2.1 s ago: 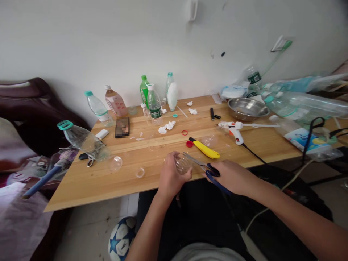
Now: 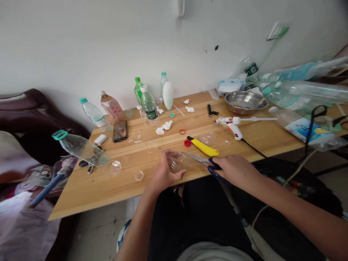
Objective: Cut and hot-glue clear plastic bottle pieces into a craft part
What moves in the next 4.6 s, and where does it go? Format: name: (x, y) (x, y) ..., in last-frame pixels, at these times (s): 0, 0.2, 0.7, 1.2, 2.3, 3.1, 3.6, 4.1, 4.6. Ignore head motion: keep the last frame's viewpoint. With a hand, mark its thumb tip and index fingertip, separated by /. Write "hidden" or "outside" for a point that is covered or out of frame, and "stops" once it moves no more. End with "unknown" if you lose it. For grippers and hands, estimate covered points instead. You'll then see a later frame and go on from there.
blue-handled scissors: (207, 162) (205, 164) (206, 166) (208, 167) (199, 167) stops
ribbed clear plastic bottle section: (176, 162) (173, 160) (174, 162) (176, 165) (174, 166) (173, 167) (172, 167) (174, 169) (175, 170)
left hand: (184, 170)/(176, 154) (181, 168)/(174, 151) (183, 168)/(172, 151) (183, 170)/(172, 155) (187, 173)/(173, 158) (184, 174)/(174, 159) (183, 173)/(175, 159) (185, 177)/(177, 161) (187, 180)/(178, 162)
right hand: (209, 168)/(217, 171) (204, 169)/(213, 173) (206, 175)/(213, 173) (207, 180)/(214, 175) (198, 173)/(207, 171) (195, 176)/(205, 172) (195, 173)/(206, 170) (198, 175)/(207, 170) (198, 177)/(206, 170)

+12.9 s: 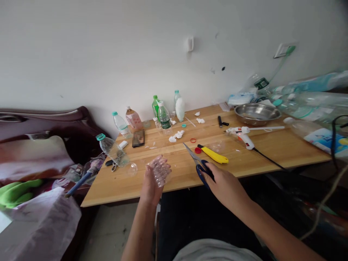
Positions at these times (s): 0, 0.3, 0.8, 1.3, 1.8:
blue-handled scissors: (198, 162) (189, 170) (179, 164) (180, 169) (180, 169)
ribbed clear plastic bottle section: (159, 171) (155, 173) (145, 166) (138, 150) (157, 141)
left hand: (147, 164)/(160, 157) (145, 170)/(155, 160) (132, 161)/(143, 154) (137, 144)/(138, 142) (163, 145)/(156, 131)
right hand: (202, 171)/(202, 165) (194, 177)/(195, 172) (188, 162)/(187, 161) (197, 160)/(196, 163) (195, 162)/(192, 162)

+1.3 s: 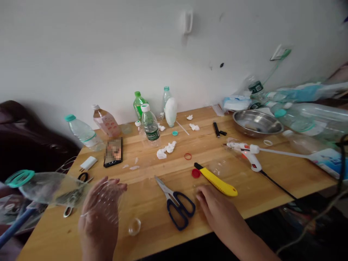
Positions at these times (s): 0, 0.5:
ribbed clear plastic bottle section: (103, 203) (141, 171)
left hand: (100, 196)/(106, 179) (149, 175)/(138, 155)
right hand: (198, 193)/(195, 195) (193, 191)/(190, 191)

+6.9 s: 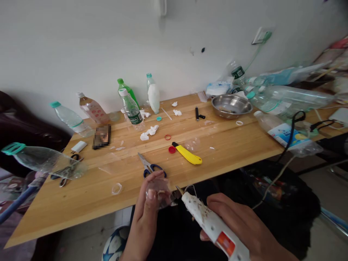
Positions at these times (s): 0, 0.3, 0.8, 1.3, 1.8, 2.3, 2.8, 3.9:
clear plastic bottle dome: (159, 193) (162, 196) (162, 195) (161, 195) (160, 195) (156, 197) (157, 200) (156, 202)
white hot glue gun: (213, 225) (206, 225) (207, 226) (208, 229) (205, 227) (199, 229) (200, 232) (199, 234)
left hand: (154, 187)/(160, 173) (154, 188)/(164, 179) (155, 192)/(159, 176) unknown
right hand: (208, 228)/(203, 219) (206, 226)/(203, 218) (213, 226)/(207, 223) (207, 231)/(210, 229) (215, 221)/(209, 226) (207, 232)/(204, 231) (219, 228)/(206, 230) (206, 227)/(201, 226)

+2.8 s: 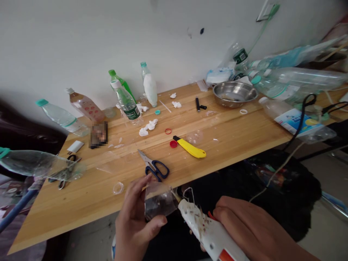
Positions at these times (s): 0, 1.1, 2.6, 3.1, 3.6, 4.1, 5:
clear plastic bottle dome: (160, 201) (160, 203) (159, 206) (157, 207) (157, 205) (157, 205) (158, 213)
white hot glue gun: (210, 233) (209, 235) (209, 237) (207, 240) (209, 239) (209, 237) (209, 242)
left hand: (164, 214)/(147, 179) (165, 216)/(149, 188) (163, 219)/(151, 196) (161, 221)/(148, 203) (157, 222)/(147, 206) (156, 218)/(148, 204) (167, 227)/(149, 195)
right hand: (233, 230)/(216, 229) (217, 228)/(210, 226) (221, 228)/(222, 240) (212, 239)/(221, 244) (217, 236)/(224, 246) (212, 247)/(213, 236) (215, 242)/(209, 234)

